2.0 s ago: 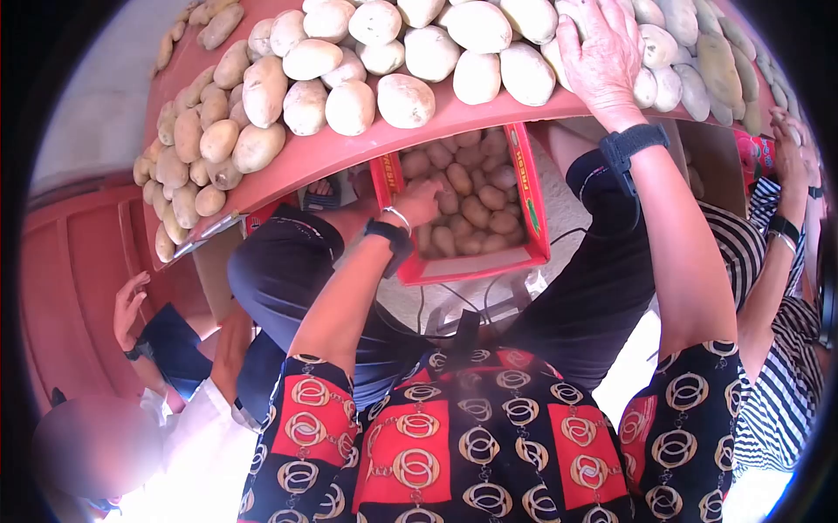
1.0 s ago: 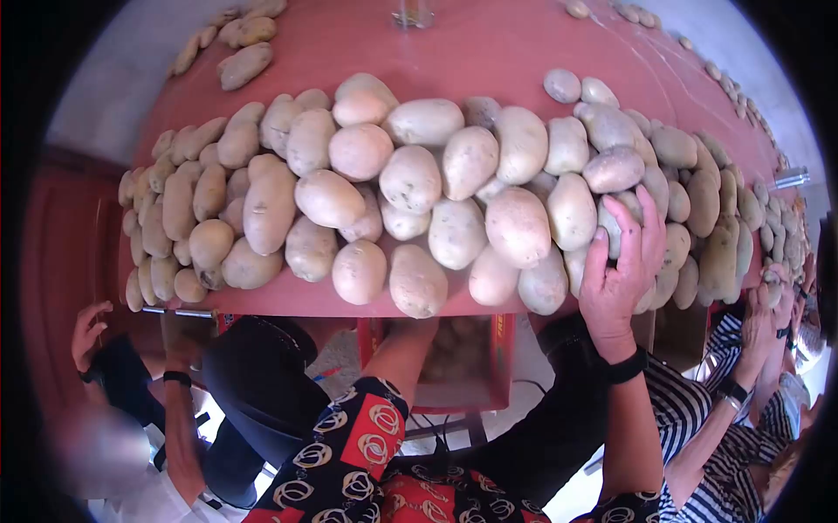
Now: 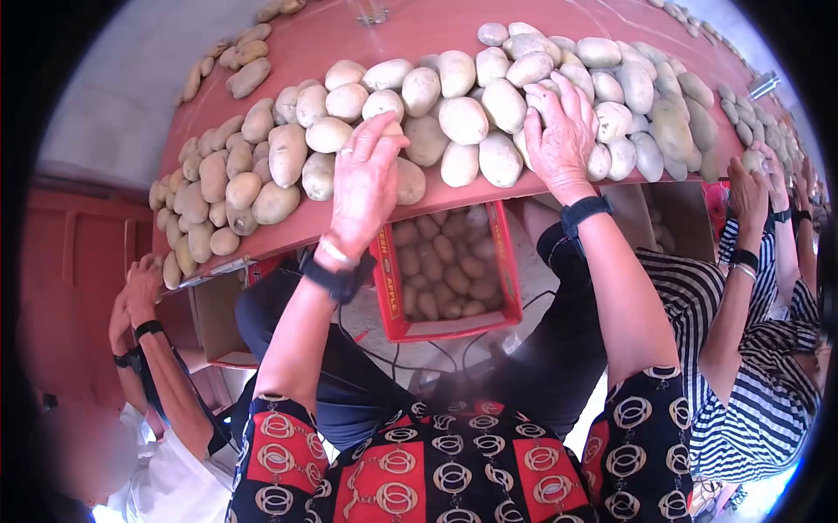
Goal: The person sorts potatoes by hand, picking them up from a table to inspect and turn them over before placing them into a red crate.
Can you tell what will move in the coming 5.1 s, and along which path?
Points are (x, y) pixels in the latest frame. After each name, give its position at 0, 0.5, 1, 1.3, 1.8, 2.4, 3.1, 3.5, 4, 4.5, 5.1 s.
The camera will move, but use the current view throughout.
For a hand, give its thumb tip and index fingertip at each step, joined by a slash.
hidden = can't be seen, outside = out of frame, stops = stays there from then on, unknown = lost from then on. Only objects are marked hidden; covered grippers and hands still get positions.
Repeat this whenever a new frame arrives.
small pale potato: hidden hidden hidden hidden hidden hidden (421, 296) (523, 209) (441, 273) (454, 292) hidden
left hand: (395, 165)/(408, 141) (291, 170)/(261, 149) (298, 180)/(268, 156) (271, 160)/(256, 147) (281, 166)/(270, 160) (282, 169)/(270, 158) (282, 161)/(273, 161) (279, 159)/(271, 162) (280, 160)/(269, 165) (278, 162)/(267, 154) (277, 161)/(269, 161)
right hand: (532, 113)/(529, 88) (532, 113)/(531, 85) (426, 273)/(429, 269) (408, 289)/(408, 288) (464, 224)/(472, 220) (460, 217)/(469, 212) (410, 294)/(408, 283) (532, 153)/(500, 160) (400, 261)/(416, 274) (385, 292)/(428, 285) (459, 140)/(458, 93)

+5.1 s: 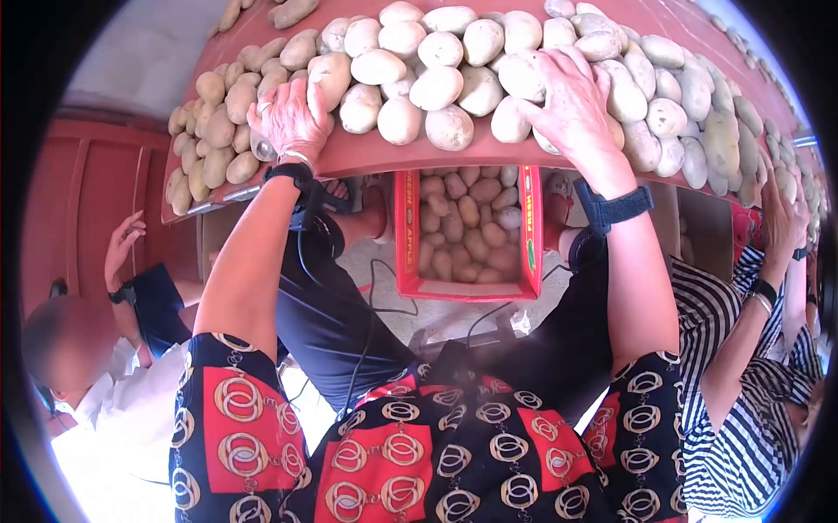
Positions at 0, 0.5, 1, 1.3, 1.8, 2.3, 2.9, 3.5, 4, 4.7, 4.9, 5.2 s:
pale oval potato: (436, 88) (436, 88) (436, 88) (436, 88) (436, 88) (436, 88) (429, 95) (556, 47) hidden hidden hidden hidden
large pinkish potato: (522, 77) (516, 74) (585, 20) (621, 50) (560, 77) hidden hidden hidden hidden hidden hidden hidden
smooth cream potato: (569, 76) (569, 76) (569, 76) (569, 76) (569, 76) (569, 76) (569, 76) (569, 76) (569, 76) (552, 71) (549, 71) (592, 56)
right hand: (518, 97)/(526, 52) (508, 95)/(520, 49) (612, 20)/outside (664, 38)/(606, 14) (581, 57)/(540, 40) (456, 113)/(452, 99) (432, 112)/(425, 82) (568, 6)/(533, 5) (433, 191)/(443, 200) (558, 83)/(556, 51) (558, 83)/(551, 52) (589, 45)/(587, 27)

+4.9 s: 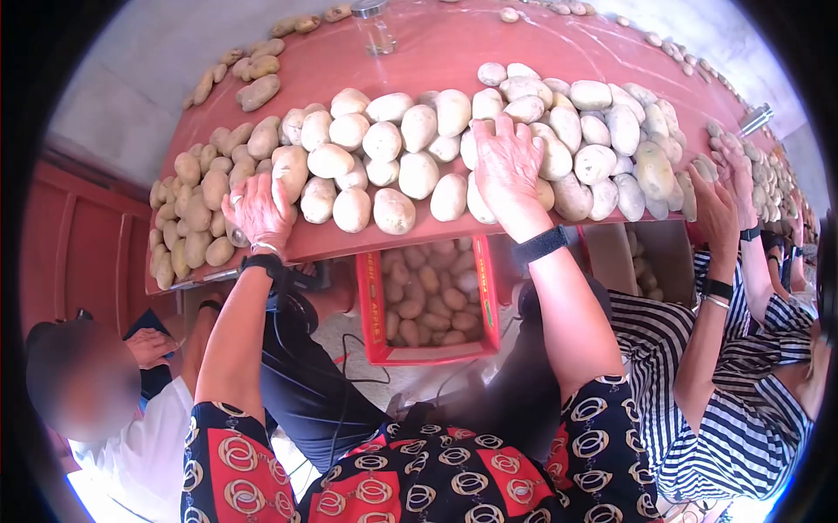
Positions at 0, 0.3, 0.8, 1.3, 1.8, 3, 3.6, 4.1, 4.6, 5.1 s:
smooth cream potato: (477, 146) (505, 129) (451, 211) (433, 311) hidden hidden hidden hidden hidden hidden
purplish oval potato: (522, 109) (522, 109) (522, 109) (522, 109) (522, 109) (549, 125) (404, 260) hidden hidden hidden
right hand: (485, 156)/(477, 127) (501, 121)/(500, 100) (434, 182)/(424, 196) (392, 247)/(398, 247) (533, 99)/(550, 68) (566, 95)/(528, 83) (422, 243)/(402, 226) (482, 110)/(487, 76) (476, 127)/(476, 95) (482, 125)/(490, 90)

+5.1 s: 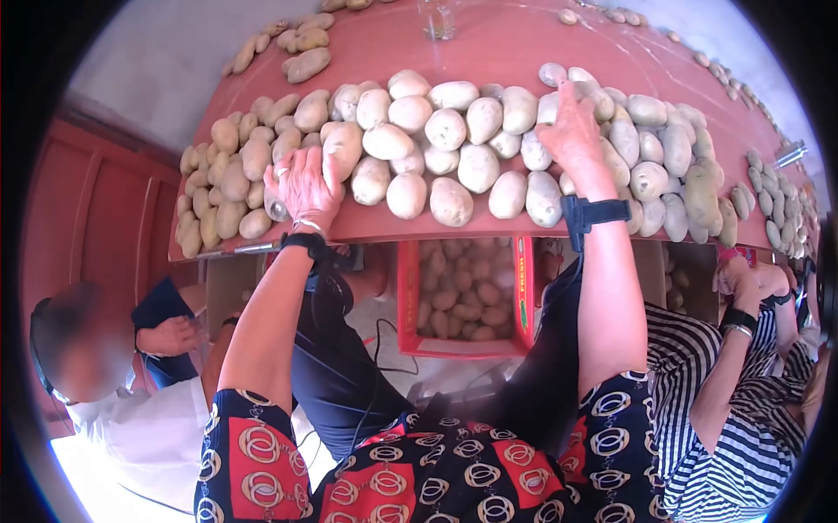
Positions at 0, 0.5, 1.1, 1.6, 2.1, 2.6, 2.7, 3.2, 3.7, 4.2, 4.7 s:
greenish oblong potato: (550, 110) (558, 98) (597, 145) (479, 284) hidden hidden hidden hidden hidden hidden hidden
kidney-shaped tan potato: (519, 110) (519, 110) (519, 110) (519, 110) (519, 110) (519, 111) (520, 114) (517, 130) (549, 106) (445, 280) hidden
right hand: (550, 125)/(559, 91) (553, 105)/(561, 78) (619, 112)/(576, 103) (461, 272)/(456, 259) (531, 111)/(544, 82) (509, 137)/(505, 105) (511, 130)/(511, 107) (505, 130)/(518, 91) (558, 95)/(543, 78) (444, 304)/(426, 280) (488, 130)/(489, 90)

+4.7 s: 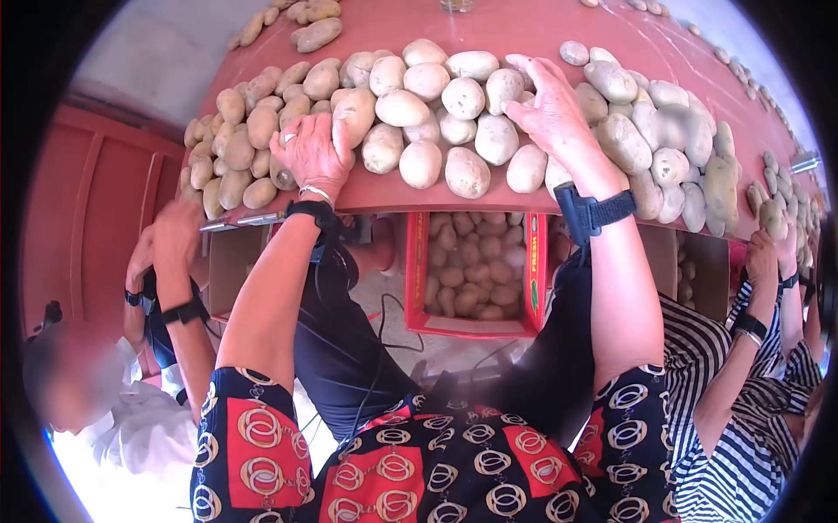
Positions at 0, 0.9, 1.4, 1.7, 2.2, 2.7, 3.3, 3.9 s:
tapered beige potato: (504, 90) (546, 75) (511, 191) (503, 269) hidden hidden hidden hidden
round speckled potato: (463, 97) (463, 97) (463, 97) (463, 97) (463, 97) (459, 97) (497, 183) hidden
right hand: (508, 101)/(511, 60) (548, 59)/(536, 54) (480, 193)/(471, 188) (472, 255)/(476, 248) (476, 116)/(467, 77) (454, 111)/(450, 80) (480, 186)/(470, 181) (465, 175)/(457, 164)

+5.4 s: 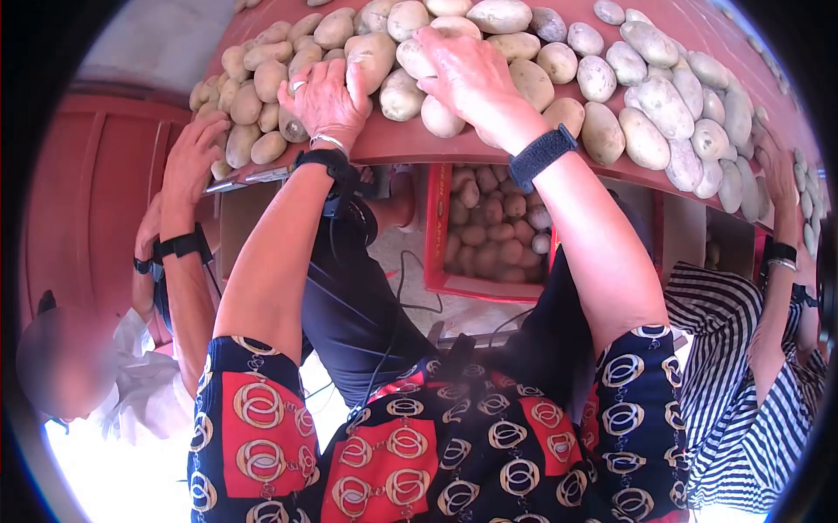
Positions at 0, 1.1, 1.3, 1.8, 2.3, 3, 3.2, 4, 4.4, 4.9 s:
round pinkish potato: (454, 29) (454, 29) (455, 35) (440, 55) (490, 26) hidden hidden hidden hidden hidden
long pale potato: (499, 16) (499, 16) (499, 16) (499, 16) (499, 16) (499, 16) (499, 16) (452, 57) (470, 37) (620, 50)
right hand: (429, 79)/(429, 48) (452, 112)/(441, 82) (463, 55)/(454, 11) (426, 71)/(427, 34) outside (466, 86)/(455, 64) outside (442, 73)/(443, 35) (468, 56)/(454, 8) (628, 72)/(616, 31)

